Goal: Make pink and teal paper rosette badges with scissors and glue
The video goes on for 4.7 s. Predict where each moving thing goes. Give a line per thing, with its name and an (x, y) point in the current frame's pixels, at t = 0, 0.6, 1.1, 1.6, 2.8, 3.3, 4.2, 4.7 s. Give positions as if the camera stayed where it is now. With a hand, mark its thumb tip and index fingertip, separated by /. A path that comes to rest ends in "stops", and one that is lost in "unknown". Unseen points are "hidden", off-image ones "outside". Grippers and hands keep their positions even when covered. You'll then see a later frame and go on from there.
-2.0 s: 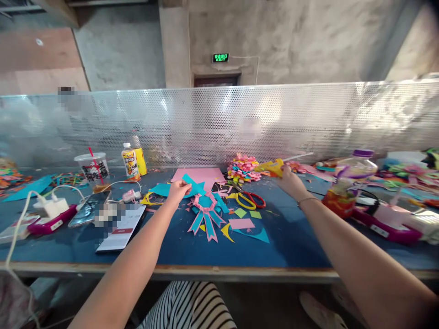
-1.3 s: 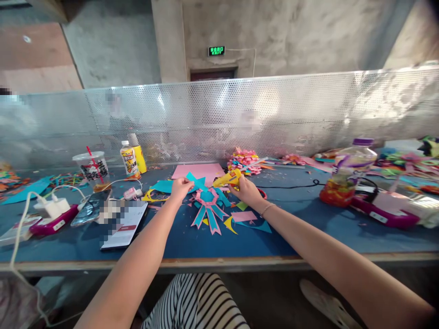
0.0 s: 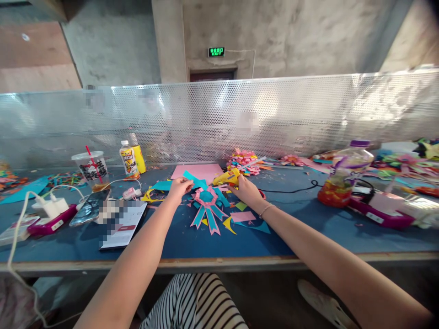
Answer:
yellow hot glue gun: (230, 177) (232, 177) (248, 184) (248, 184) (248, 184) (248, 184) hidden hidden
teal paper strip: (195, 180) (194, 180) (196, 177) (203, 177) (202, 179) (205, 179) (200, 175) (199, 176)
left hand: (195, 180)/(190, 183) (194, 180)/(190, 181) (199, 183)/(196, 182) (202, 182)/(203, 179) (202, 179)/(200, 180) (206, 181)/(203, 181) (200, 178)/(196, 180) (198, 178)/(195, 181)
right hand: (228, 186)/(235, 179) (236, 176)/(231, 172) (201, 186)/(201, 185) (202, 180)/(206, 186) (203, 181)/(208, 181) (204, 179)/(209, 183) (232, 175)/(230, 170) unknown

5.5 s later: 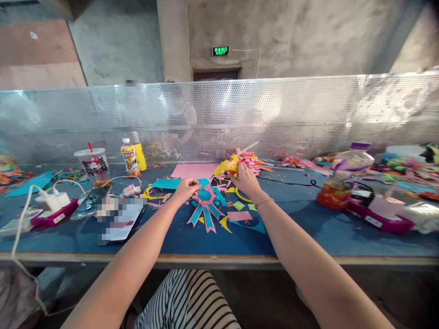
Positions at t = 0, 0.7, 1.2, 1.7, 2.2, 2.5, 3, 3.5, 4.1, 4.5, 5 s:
yellow hot glue gun: (228, 166) (226, 167) (226, 167) (237, 174) (255, 184) stops
pink and teal paper rosette: (204, 203) (204, 203) (204, 203) (204, 203) (204, 203) (205, 203) (205, 198) (206, 194) (202, 185) stops
teal paper strip: (202, 183) (203, 183) (203, 181) (202, 176) (205, 177) (215, 173) (218, 174) (216, 173) (229, 165) (217, 171) (216, 172)
left hand: (202, 185)/(198, 187) (203, 186)/(199, 188) (201, 182)/(197, 185) (204, 182)/(198, 181) (207, 186)/(200, 183) (201, 191)/(192, 190) (201, 191)/(198, 187) (205, 184)/(202, 177) (200, 180)/(194, 174) stops
right hand: (230, 174)/(233, 165) (229, 174)/(231, 168) (230, 175)/(233, 168) (230, 176)/(234, 174) (205, 180)/(210, 183) (213, 176)/(218, 177) (217, 179)/(221, 178) (217, 178)/(219, 177) (227, 168)/(232, 169) (219, 178)/(217, 176) (214, 178)/(212, 176)

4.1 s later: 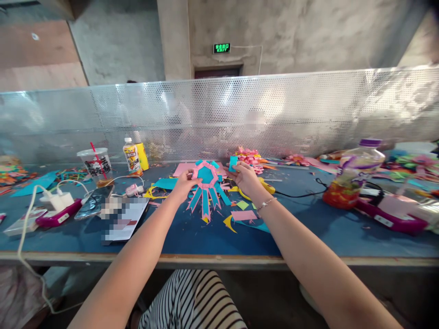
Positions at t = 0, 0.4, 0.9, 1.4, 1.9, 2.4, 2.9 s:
pink and teal paper rosette: (205, 185) (207, 186) (207, 187) (207, 186) (206, 183) (202, 175) (203, 177)
teal paper strip: (233, 164) (220, 170) (220, 171) (220, 170) (218, 171) hidden hidden
left hand: (203, 179)/(197, 173) (204, 182)/(198, 174) (204, 182)/(197, 173) (205, 183)/(197, 173) (204, 181)/(198, 175) (193, 177)/(193, 175) (194, 178)/(196, 176)
right hand: (231, 167)/(236, 167) (222, 177)/(221, 175) (217, 178)/(215, 175) (220, 176)/(220, 175) (218, 182)/(214, 175) (213, 189)/(204, 181) (212, 190)/(203, 182)

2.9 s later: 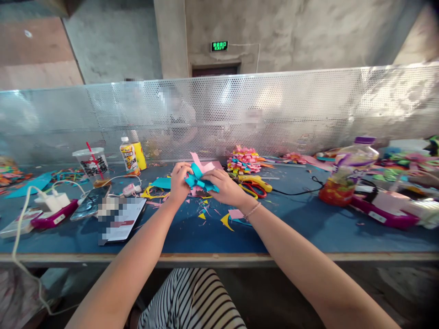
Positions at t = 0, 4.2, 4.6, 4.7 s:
yellow hot glue gun: (257, 182) (221, 175) (238, 156) (243, 154)
pink and teal paper rosette: (200, 176) (201, 207) stops
left hand: (192, 177)/(193, 175) (157, 176)/(162, 176) (189, 175)/(188, 174) (199, 180)/(200, 177)
right hand: (209, 189)/(200, 181) (221, 193)/(224, 180) (226, 173)/(235, 164) (226, 171)/(236, 163)

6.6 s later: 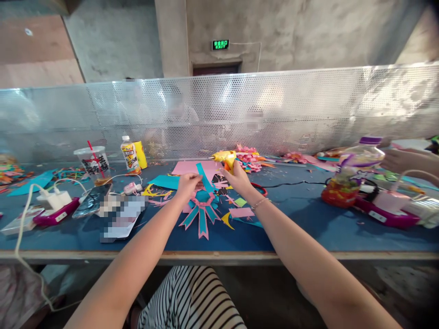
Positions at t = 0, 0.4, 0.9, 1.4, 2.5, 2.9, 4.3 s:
yellow hot glue gun: (226, 159) (221, 161) (222, 161) (223, 160) (247, 181) stops
right hand: (222, 170)/(228, 168) (222, 171)/(227, 164) (223, 171)/(226, 164) (226, 171)/(228, 165) (212, 182)/(206, 179) (204, 181)/(204, 182) (208, 175)/(211, 178)

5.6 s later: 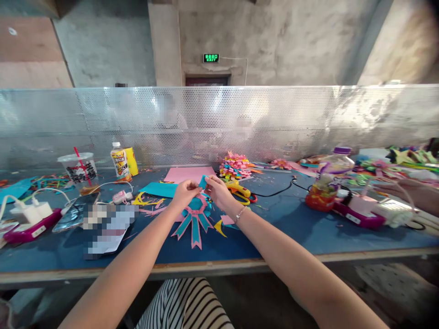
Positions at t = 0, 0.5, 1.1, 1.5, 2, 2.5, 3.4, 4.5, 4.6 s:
yellow hot glue gun: (238, 188) (238, 188) (230, 184) (224, 166) (221, 168) (221, 168) (255, 191) stops
pink and teal paper rosette: (195, 212) (195, 212) (195, 212) (195, 212) (195, 212) (195, 212) (195, 212) (195, 209) (195, 202)
teal paper strip: (202, 183) (196, 178) (195, 181) (199, 185) (200, 186) (198, 185) (197, 181) (213, 176) (213, 176)
left hand: (203, 188)/(198, 188) (198, 182)/(193, 183) (196, 183)/(193, 184) (197, 186)/(194, 187) (200, 189)/(196, 190) (197, 186)/(194, 188) (199, 186)/(194, 186) (193, 191)/(190, 183) (190, 185)/(184, 180)
right hand: (205, 178)/(209, 182) (208, 184)/(212, 183) (232, 187)/(238, 184) (225, 174)/(230, 164) (226, 175)/(227, 168) (227, 175)/(227, 168) (226, 180)/(227, 179) (212, 180)/(214, 178) (212, 180)/(214, 178)

